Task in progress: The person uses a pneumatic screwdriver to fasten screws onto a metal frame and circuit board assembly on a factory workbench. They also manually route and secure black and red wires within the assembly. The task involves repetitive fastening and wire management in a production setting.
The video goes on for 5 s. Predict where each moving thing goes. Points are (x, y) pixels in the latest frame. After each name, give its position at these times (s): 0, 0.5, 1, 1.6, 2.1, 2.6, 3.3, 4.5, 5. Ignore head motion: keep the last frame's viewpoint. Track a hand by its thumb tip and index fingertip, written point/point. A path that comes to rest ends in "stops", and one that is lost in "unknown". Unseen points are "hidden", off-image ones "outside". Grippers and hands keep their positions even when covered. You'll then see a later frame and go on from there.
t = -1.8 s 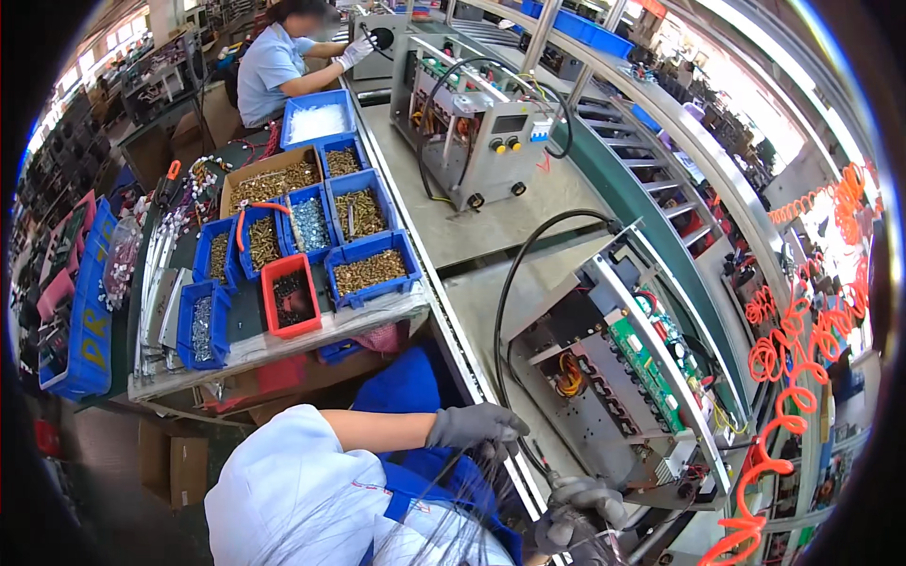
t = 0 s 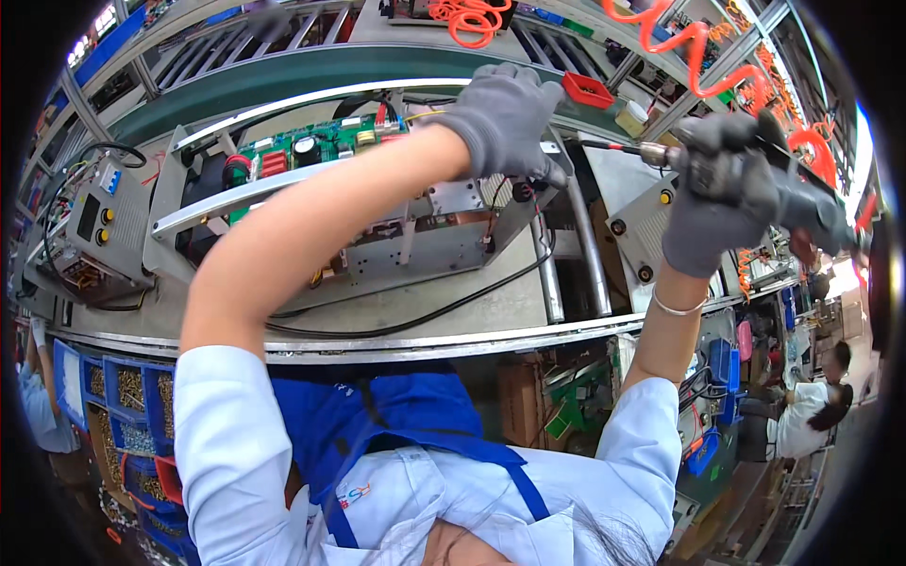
pneumatic screwdriver: (757, 188) (727, 115) (676, 53) (624, 42) (474, 331) (340, 379) (543, 343) (503, 332) (488, 330)
left hand: (552, 172)/(542, 102) (550, 173)/(541, 147) (549, 172)/(543, 157) (546, 156)/(539, 113) (400, 340)/(410, 315) (140, 418)/(134, 412) (119, 427)/(118, 425) (399, 87)/(425, 86) (435, 149)/(447, 143)
right hand: (759, 165)/(745, 114) (701, 85)/(686, 58) (664, 31)/(647, 16) outside (464, 315)/(453, 273) (347, 391)/(335, 370) (560, 385)/(529, 310) (488, 373)/(508, 288) (460, 361)/(504, 286)

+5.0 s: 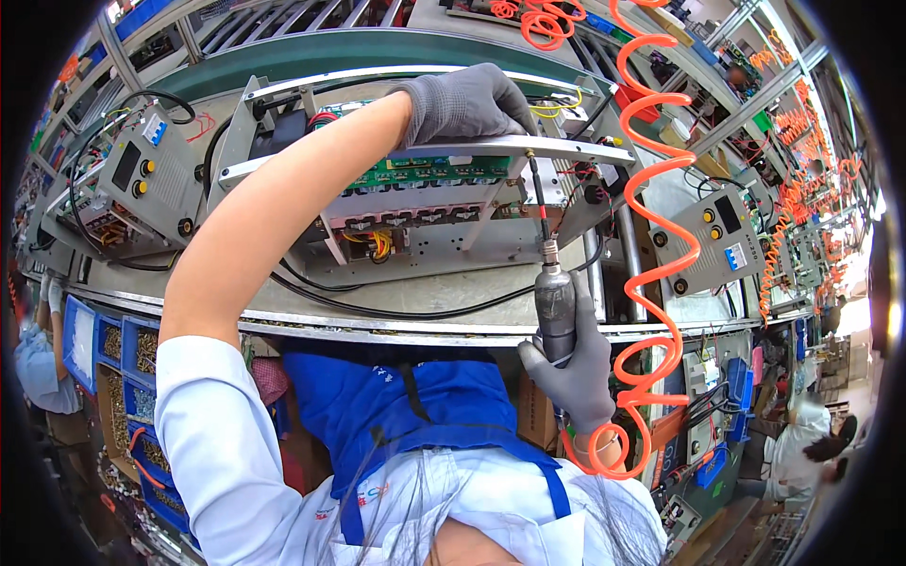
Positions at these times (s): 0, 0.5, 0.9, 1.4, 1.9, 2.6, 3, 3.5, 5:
pneumatic screwdriver: (556, 318) (554, 317) (557, 320) (572, 335) (503, 366) (395, 352) (379, 355) (384, 369) (318, 389)
left hand: (521, 139)/(530, 135) (515, 141)/(525, 132) (503, 139)/(524, 136) (504, 142)/(522, 133) (372, 19)/(393, 21) (300, 132)/(327, 127) (302, 144)/(322, 130) (312, 140)/(333, 129) (305, 135)/(326, 122)
right hand: (528, 347)/(573, 277) (528, 350)/(566, 280) (546, 358)/(548, 299) (617, 335)/(554, 337) (530, 411)/(487, 335) (389, 395)/(388, 315) (378, 401)/(381, 321) (417, 386)/(376, 338) (366, 373)/(294, 395)

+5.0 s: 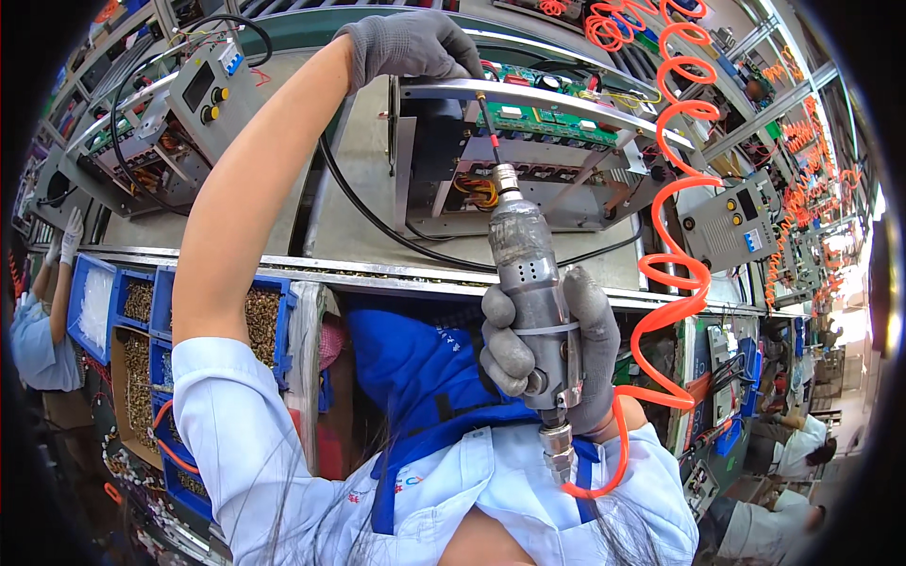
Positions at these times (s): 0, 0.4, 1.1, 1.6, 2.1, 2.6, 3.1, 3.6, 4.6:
pneumatic screwdriver: (534, 290) (534, 293) (673, 350) hidden hidden hidden hidden hidden hidden
welder chassis with metal top rails: (531, 149) (531, 149) (531, 149) (531, 149) (531, 149) (484, 132) (446, 131) (398, 119) (347, 113)
long black power cable: (432, 255) (432, 255) (432, 255) (432, 255) (457, 269) (422, 263) (421, 280) (413, 267) (440, 242)
left hand: (456, 80)/(471, 74) (455, 80)/(466, 76) (439, 69)/(452, 66) (288, 139)/(285, 115) (405, 203)/(347, 199) (377, 224)/(325, 226) (422, 255)/(372, 252) (427, 252)/(384, 242) (479, 237)/(481, 215)
right hand: (588, 268)/(500, 301) (579, 265)/(503, 304) (699, 337)/(676, 322) (668, 300)/(664, 297) (609, 302)/(603, 294) (582, 217)/(591, 200) (572, 224)/(570, 212) (539, 214)/(542, 193) (553, 170)/(554, 178)

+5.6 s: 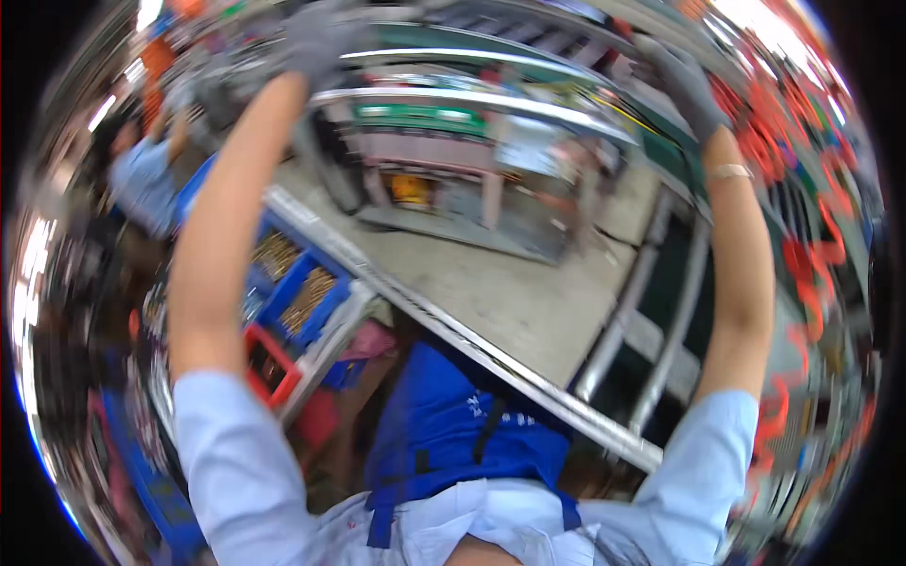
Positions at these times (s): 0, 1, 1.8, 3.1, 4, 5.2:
welder chassis with open green circuit board: hidden hidden hidden (723, 312) (702, 309) (696, 297)
long black power cable: hidden (632, 299) (408, 289) (329, 258) stops
left hand: (360, 19)/outside (638, 342)/(644, 331) (490, 308)/(503, 292) (627, 361)/(620, 302) (561, 322)/(563, 310) (589, 320)/(579, 312)
right hand: (641, 43)/(629, 50) (790, 423)/(793, 418) (734, 422)/(737, 418) (824, 357)/(823, 354) (797, 389)/(823, 384) (814, 255)/(824, 245)

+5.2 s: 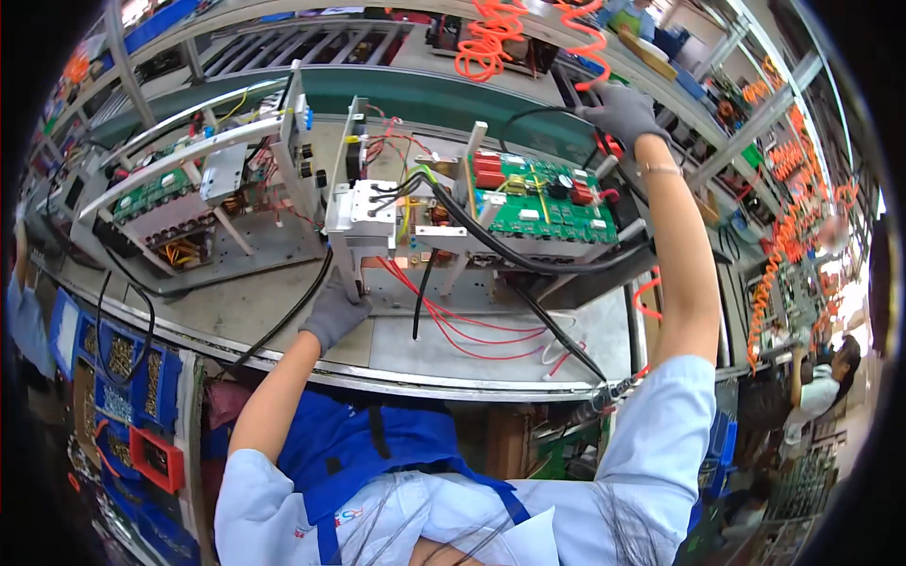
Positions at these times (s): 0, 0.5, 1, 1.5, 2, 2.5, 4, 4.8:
black sleeved wire bundle: (545, 266) (531, 269) (517, 266) (523, 253) (518, 257) (523, 262) (529, 253) (525, 250)
left hand: (370, 296)/(361, 293) (384, 324)/(386, 318) (516, 150)/(505, 156) (464, 99)/(457, 98) (473, 72)/(445, 41) (572, 179)/(594, 168) (563, 130)/(557, 132) (565, 138)/(548, 134)
right hand: (586, 113)/(597, 99) (544, 174)/(538, 165) (520, 149)/(518, 135) (516, 183)/(527, 174) (572, 324)/(540, 319) (625, 322)/(615, 304) (572, 238)/(592, 214) (565, 169)/(568, 146)

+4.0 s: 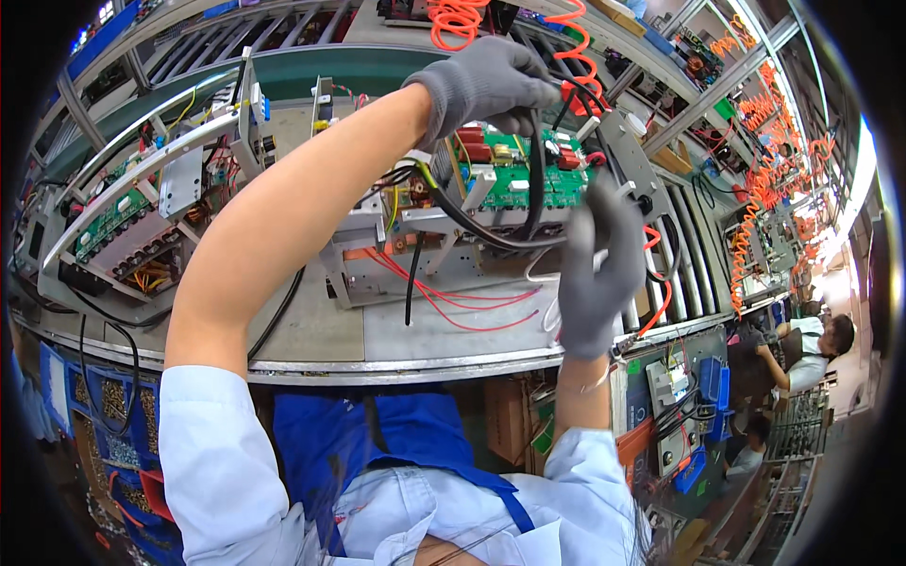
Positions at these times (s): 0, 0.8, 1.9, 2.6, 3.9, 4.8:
left hand: (558, 95)/(548, 97) (566, 105)/(542, 100) (452, 197)/(453, 172) (449, 189)/(471, 166) (439, 188)/(444, 175) (451, 197)/(464, 178)
right hand: (578, 210)/(597, 184) (566, 137)/(566, 112) (521, 166)/(522, 156) (532, 166)/(531, 158) (512, 163)/(514, 163) (529, 169)/(529, 157)

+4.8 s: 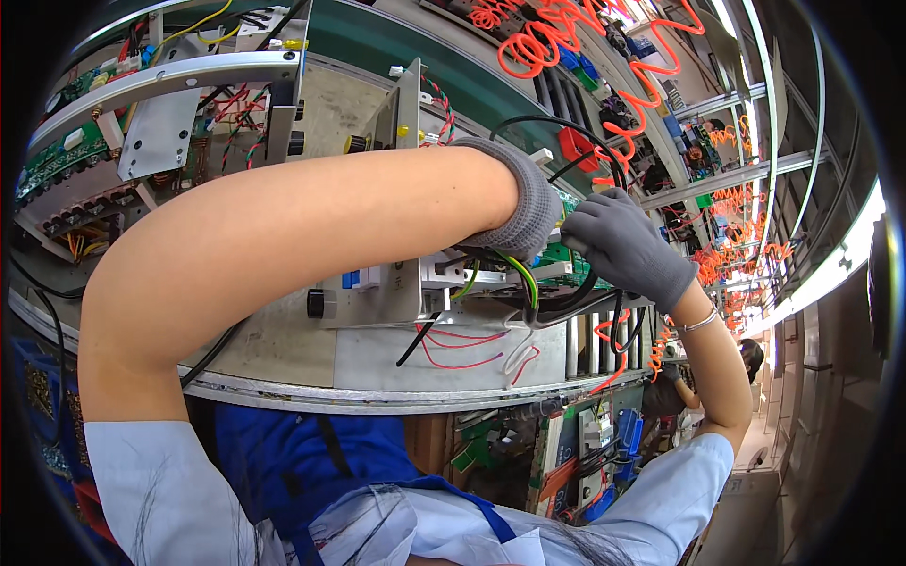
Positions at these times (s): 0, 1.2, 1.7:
black sleeved wire bundle: (569, 300) (573, 305) (550, 310)
left hand: (501, 258)/(507, 234) (504, 251)/(518, 239) (524, 222)/(520, 214)

